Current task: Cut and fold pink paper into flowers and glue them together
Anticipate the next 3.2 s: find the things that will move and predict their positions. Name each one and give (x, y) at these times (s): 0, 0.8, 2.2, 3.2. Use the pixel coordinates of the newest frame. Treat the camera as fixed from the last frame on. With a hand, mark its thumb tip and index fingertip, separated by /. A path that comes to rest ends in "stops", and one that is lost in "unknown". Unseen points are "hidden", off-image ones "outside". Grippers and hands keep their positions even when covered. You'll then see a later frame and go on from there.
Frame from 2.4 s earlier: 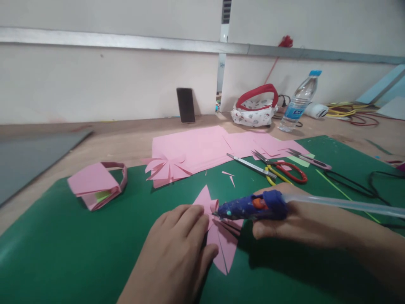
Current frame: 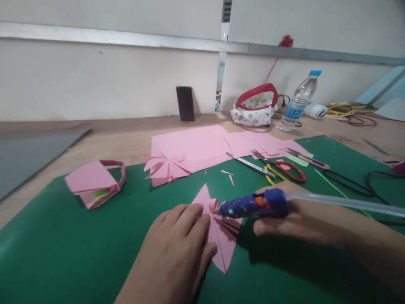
left hand: (211, 238)/(213, 229) (212, 239)/(213, 230) (212, 240)/(214, 227) (213, 240)/(211, 237)

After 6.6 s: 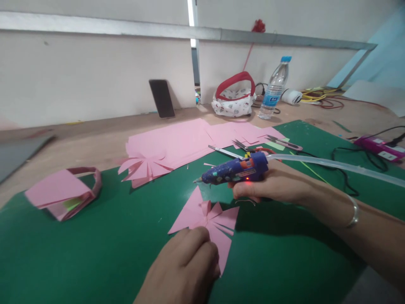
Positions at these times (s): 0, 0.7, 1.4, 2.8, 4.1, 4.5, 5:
blue hot glue gun: (239, 170) (232, 189) (224, 216) (224, 197) (229, 200) stops
pink folded paper flower: (208, 222) (207, 222) (202, 220) (203, 220) (193, 215) stops
left hand: (215, 260)/(213, 271) (209, 254)/(213, 273) (202, 227)/(205, 231) (197, 230)/(206, 238) (188, 234)/(198, 242) stops

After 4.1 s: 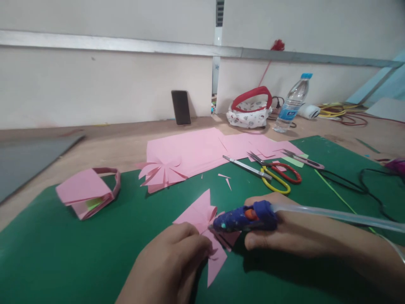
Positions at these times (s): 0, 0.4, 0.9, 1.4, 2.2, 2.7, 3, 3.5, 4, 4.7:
blue hot glue gun: (248, 218) (251, 217) (250, 219) (248, 203) (244, 198) stops
pink folded paper flower: (208, 230) (209, 229) (208, 230) (207, 223) (206, 219) stops
left hand: (203, 252)/(212, 261) (202, 252)/(211, 264) (203, 251)/(211, 263) (204, 243)/(197, 255) (197, 230)/(198, 235) (195, 226)/(200, 228) (198, 227)/(202, 229) (199, 230)/(201, 237) (200, 230)/(203, 234) (200, 234)/(202, 234)
right hand: (246, 247)/(252, 238) (248, 247)/(249, 238) (247, 248)/(246, 239) (236, 227)/(226, 210) (235, 223)/(219, 214) (236, 222)/(217, 209) (236, 223)/(215, 204) (236, 223)/(216, 206) (237, 224)/(216, 203) (239, 223)/(218, 212)

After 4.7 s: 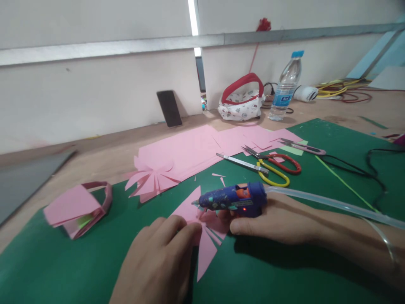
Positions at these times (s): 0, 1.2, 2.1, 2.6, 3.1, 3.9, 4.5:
blue hot glue gun: (235, 198) (235, 198) (253, 165) (258, 155) (297, 136) (288, 158) (295, 160)
pink folded paper flower: (202, 221) (203, 221) (203, 221) (209, 222) (211, 220) (214, 219) (216, 218)
left hand: (195, 242)/(199, 240) (197, 239)/(199, 240) (196, 247)/(196, 253) unknown
right hand: (231, 229)/(208, 218) (233, 229)/(211, 217) (245, 186)/(251, 188) (259, 170)/(259, 161) (304, 154)/(295, 142) (302, 170)/(285, 156) (204, 199)/(197, 198)

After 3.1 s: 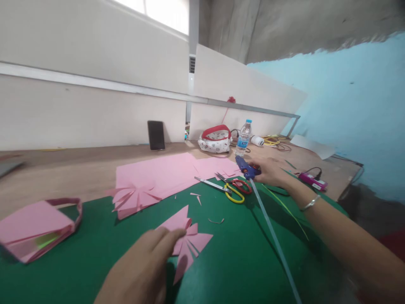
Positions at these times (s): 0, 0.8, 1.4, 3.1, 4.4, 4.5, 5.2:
blue hot glue gun: (247, 168) (243, 182) stops
pink folded paper flower: (186, 236) (187, 237) (189, 237) (178, 193) (181, 224) (182, 227) (191, 218)
left hand: (164, 258)/(186, 238) (163, 223)/(157, 232) (159, 222)/(160, 226) (154, 187)/(161, 200) (182, 231)/(180, 236) (178, 238)/(181, 238) (163, 200)/(162, 206)
right hand: (251, 179)/(246, 172) (251, 191)/(242, 181) (183, 214)/(177, 213) (183, 183)/(183, 182) (192, 206)/(189, 206) (192, 206)/(189, 206) (199, 198)/(196, 198)

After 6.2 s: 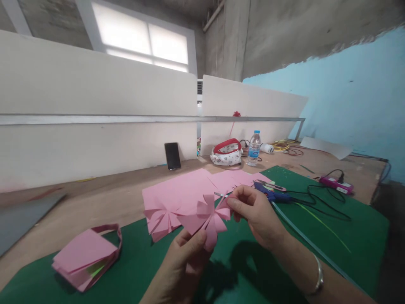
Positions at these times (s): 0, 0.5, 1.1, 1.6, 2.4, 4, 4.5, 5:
pink folded paper flower: (208, 217) (203, 225) (206, 237) (207, 235) (206, 237) (197, 224) (183, 221) (185, 219)
small pink paper scrap: hidden hidden hidden hidden (224, 223) (232, 199) (231, 207) (231, 207)
left hand: (209, 228)/(212, 225) (211, 232)/(209, 233) (217, 255)/(217, 242) (222, 248)/(217, 240) (221, 243)/(216, 245) (209, 230)/(205, 228) (200, 226)/(192, 221) (200, 224)/(196, 215)
right hand: (225, 201)/(232, 205) (218, 215)/(225, 215) (223, 220)/(224, 218) (222, 222)/(226, 221) (228, 220)/(230, 218) (233, 197)/(233, 197) (257, 198)/(251, 189) (288, 215)/(293, 217)

